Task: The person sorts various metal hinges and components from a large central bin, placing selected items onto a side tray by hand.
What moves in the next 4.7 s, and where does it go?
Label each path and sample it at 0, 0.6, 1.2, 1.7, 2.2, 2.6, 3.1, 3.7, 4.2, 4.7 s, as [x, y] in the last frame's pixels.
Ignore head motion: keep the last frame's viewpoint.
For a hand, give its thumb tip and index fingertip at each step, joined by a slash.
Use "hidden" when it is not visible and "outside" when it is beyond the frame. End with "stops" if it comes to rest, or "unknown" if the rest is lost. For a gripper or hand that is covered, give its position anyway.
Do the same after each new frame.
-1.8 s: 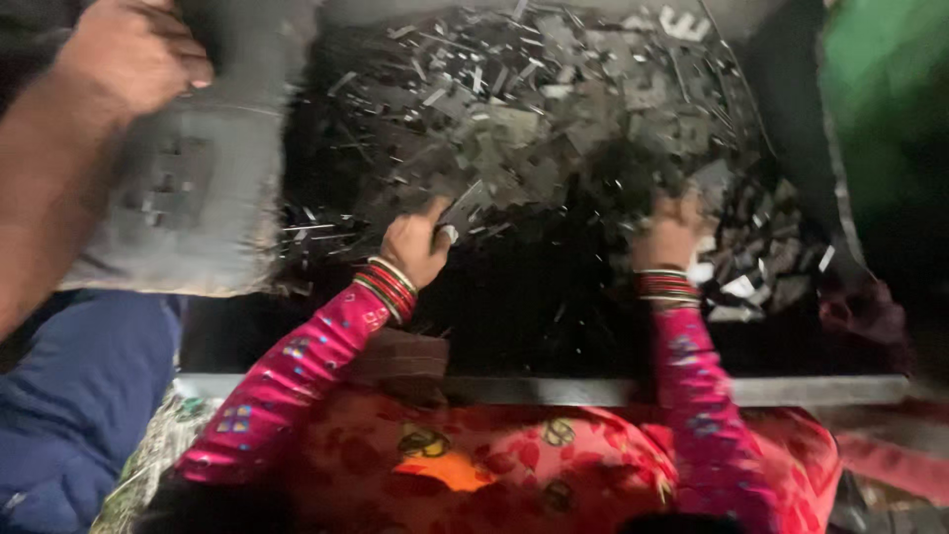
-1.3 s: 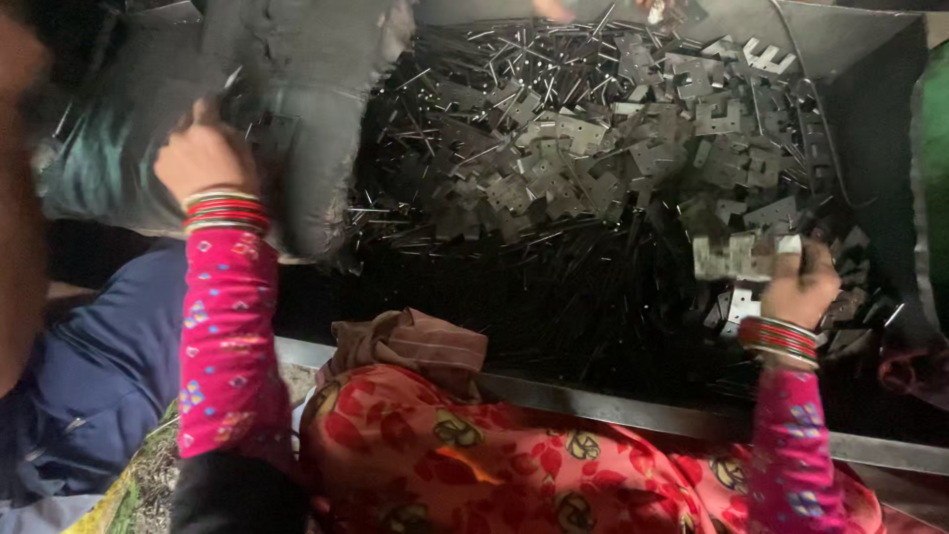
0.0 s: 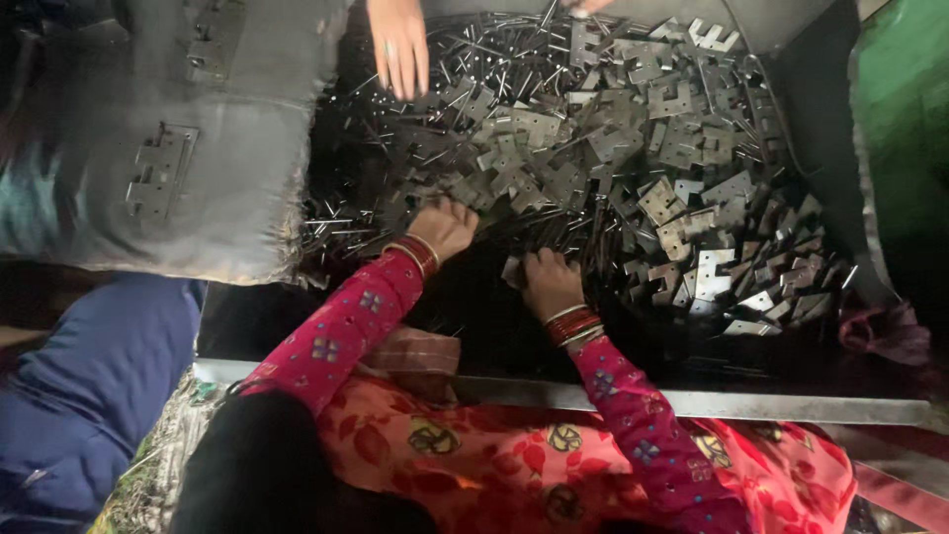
steel hinge: hidden [473, 203] [480, 223] [518, 237] [438, 164] [205, 150] [216, 163] stops
steel hinge: hidden hidden hidden hidden hidden hidden hidden [493, 238] [478, 208] [503, 239]
thin hinge pin: hidden [576, 243] [618, 243] hidden hidden hidden hidden hidden hidden hidden
left hand: [463, 225]/[462, 217] [442, 205]/[446, 184] [465, 221]/[475, 208] [510, 269]/[506, 233] [420, 212]/[424, 169] [202, 157]/[184, 140] [480, 256]/[484, 244] [471, 238]/[473, 229] [459, 210]/[464, 200] [494, 249]/[489, 230]
right hand: [528, 274]/[530, 262] [609, 249]/[612, 238] [659, 229]/[644, 230] [548, 242]/[530, 242] [602, 235]/[632, 225] [560, 291]/[582, 267] [642, 247]/[623, 241] [523, 257]/[553, 254] [651, 227]/[629, 230] [534, 266]/[535, 249]

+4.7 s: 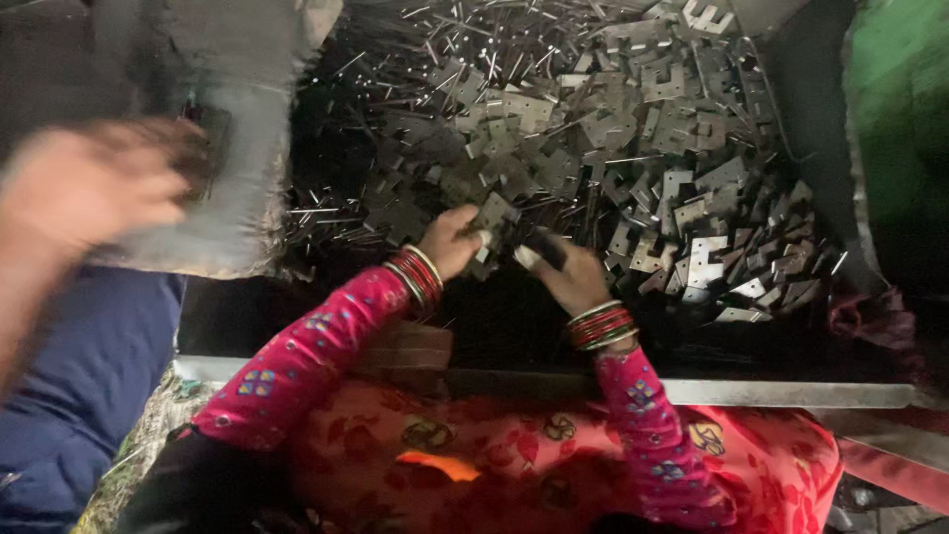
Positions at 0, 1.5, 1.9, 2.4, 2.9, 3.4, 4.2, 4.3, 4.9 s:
steel hinge: [497, 225] [185, 161] [185, 161] [185, 161] hidden hidden hidden hidden hidden
steel hinge: hidden hidden [440, 217] [496, 226] [473, 209] [153, 139] [165, 160] stops
left hand: [486, 235]/[481, 216] [467, 266]/[471, 255] [411, 204]/[413, 180] [489, 243]/[491, 204] [453, 236]/[456, 203] [157, 153]/[141, 160] [420, 232]/[423, 223] [419, 233]/[421, 225] [389, 208]/[412, 182]
right hand: [528, 252]/[528, 234] [517, 280]/[525, 262] [507, 312]/[503, 302] [582, 251]/[562, 249] [632, 243]/[659, 236] [630, 260]/[650, 256] [516, 305]/[518, 288] [485, 327]/[488, 310] [508, 310]/[516, 294]

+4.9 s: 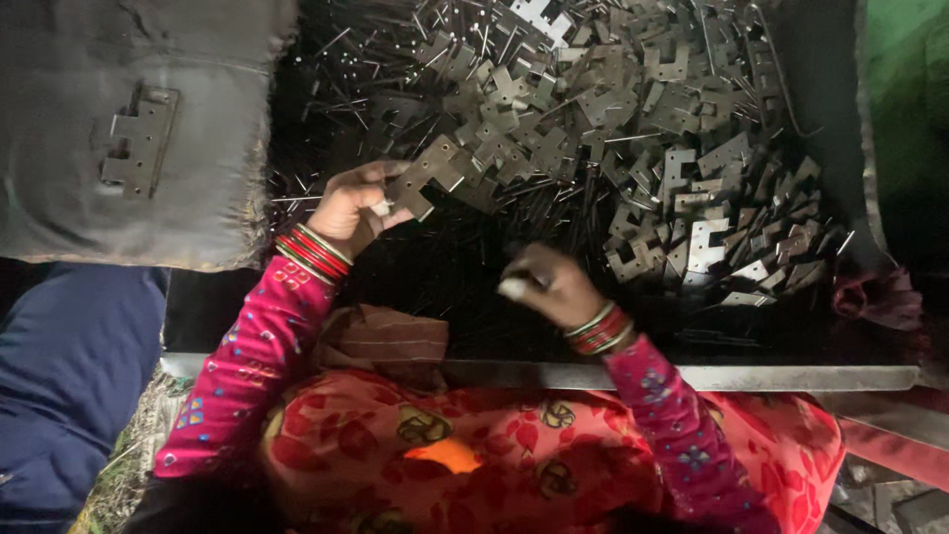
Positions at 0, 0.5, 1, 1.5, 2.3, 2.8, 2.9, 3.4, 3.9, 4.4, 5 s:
steel hinge: [427, 175] [527, 272] [296, 96] [128, 143] [128, 143] [128, 143] [128, 143] [128, 143] hidden hidden hidden
steel hinge: hidden hidden hidden hidden [432, 207] [449, 230] [445, 232] [464, 192] [353, 123] [242, 139] [107, 159]
left hand: [383, 193]/[406, 165] [527, 308]/[521, 245] [282, 156]/[257, 112] [286, 143]/[271, 124] [411, 206]/[410, 197] [419, 202]/[421, 182] [415, 198]/[420, 182] [467, 212]/[451, 194] [324, 172]/[325, 147] [191, 138]/[118, 95] [462, 244]/[462, 229]
right hand: [507, 298]/[515, 282] [552, 238]/[528, 242] [606, 259]/[635, 248] [585, 277]/[602, 256] [483, 325]/[492, 306] [486, 329]/[485, 319] [490, 329]/[487, 317] [550, 244]/[523, 238] [571, 241]/[593, 206] [621, 244]/[626, 199] [561, 250]/[561, 243]

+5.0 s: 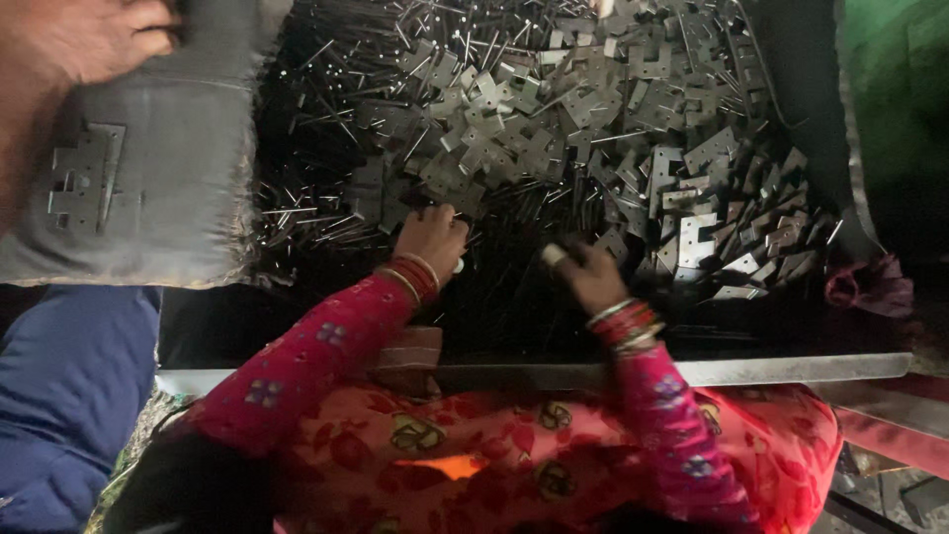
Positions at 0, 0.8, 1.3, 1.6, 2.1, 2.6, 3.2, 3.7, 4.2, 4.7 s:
steel hinge: hidden [449, 187] [443, 183] [48, 154] [72, 177] hidden hidden hidden hidden hidden
steel hinge: hidden hidden hidden hidden hidden hidden [418, 237] [457, 237] [366, 166] [137, 157]
left hand: [452, 249]/[452, 234] [429, 208]/[437, 175] [428, 203]/[426, 181] [22, 151]/outside [338, 183]/[327, 168] [418, 284]/[413, 247] [422, 244]/[425, 220] [445, 226]/[453, 227] [346, 207]/[348, 179] [173, 175]/[123, 144]
right hand: [549, 251]/[550, 244] [607, 231]/[586, 227] [535, 243]/[532, 232] [568, 251]/[600, 235] [567, 251]/[582, 233] [706, 242]/[641, 230] [502, 289]/[518, 270] [556, 247]/[542, 245] [567, 246]/[596, 236] [667, 237]/[707, 240]

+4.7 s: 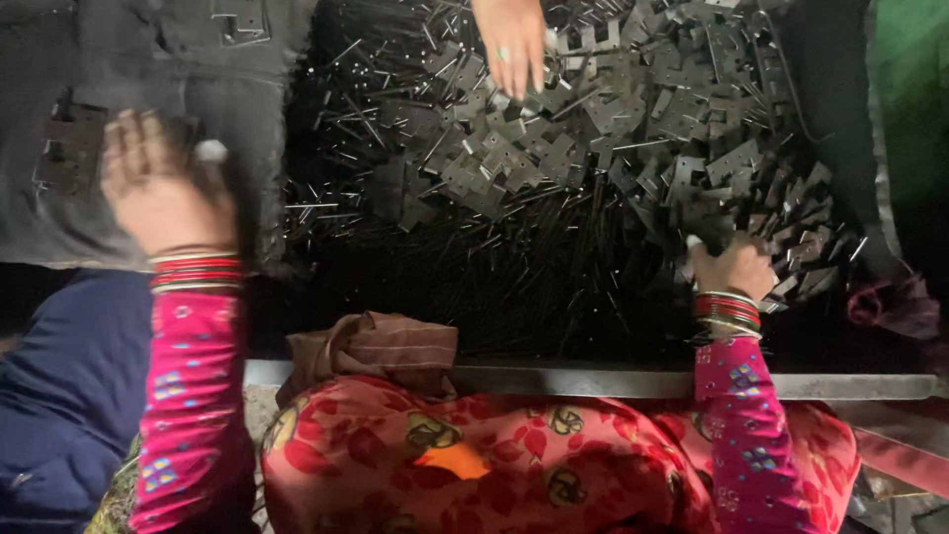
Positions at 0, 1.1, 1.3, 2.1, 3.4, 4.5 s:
steel hinge: [181, 145] [159, 163] [159, 163] hidden hidden hidden
steel hinge: hidden [439, 201] [430, 186] [415, 177] [254, 124] hidden
left hand: [214, 164]/[171, 133] [415, 204]/[427, 191] [405, 198]/[421, 181] [401, 178]/[414, 167] [247, 185]/[227, 154] [406, 217]/[417, 202]
right hand: [691, 244]/[733, 249] [471, 279]/[475, 275] [477, 272]/[479, 268] [607, 219]/[595, 207] [614, 266]/[625, 252] [524, 274]/[524, 253]

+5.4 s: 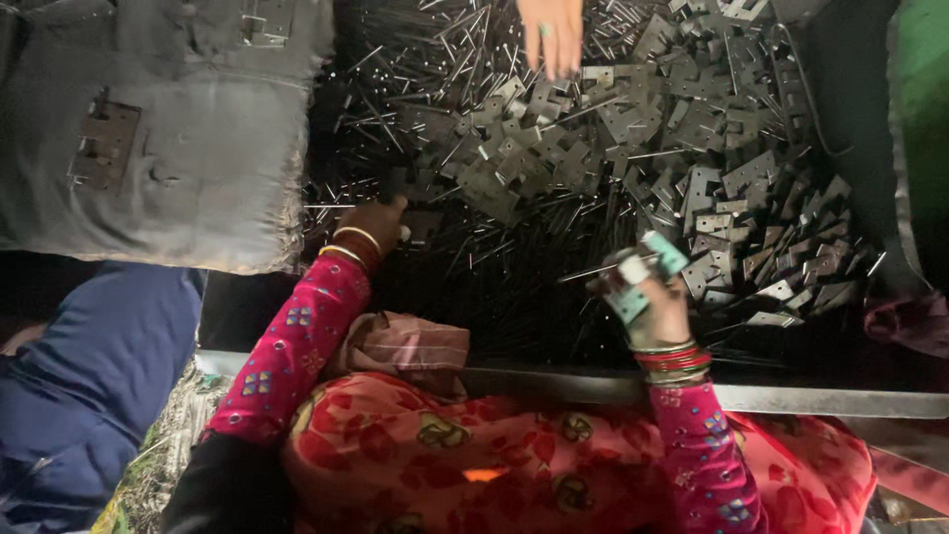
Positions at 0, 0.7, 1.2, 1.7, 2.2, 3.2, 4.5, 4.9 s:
steel hinge: [418, 227] [399, 192] [541, 270] [502, 247] [360, 146] hidden hidden hidden
notched hinge leaf: [644, 276] [603, 300] hidden hidden hidden hidden hidden hidden
left hand: [404, 229]/[397, 208] [359, 169]/[393, 170] [541, 290]/[543, 262] [486, 261]/[495, 224] [345, 187]/[332, 152] [407, 272]/[397, 246] [440, 223]/[418, 153] [571, 286]/[591, 261]
right hand: [619, 280]/[623, 259] [584, 288]/[573, 284] [567, 259]/[543, 255] [594, 332]/[611, 307] [587, 329]/[602, 311] [656, 267]/[671, 246] [857, 114]/[855, 92] [722, 224]/[683, 192]

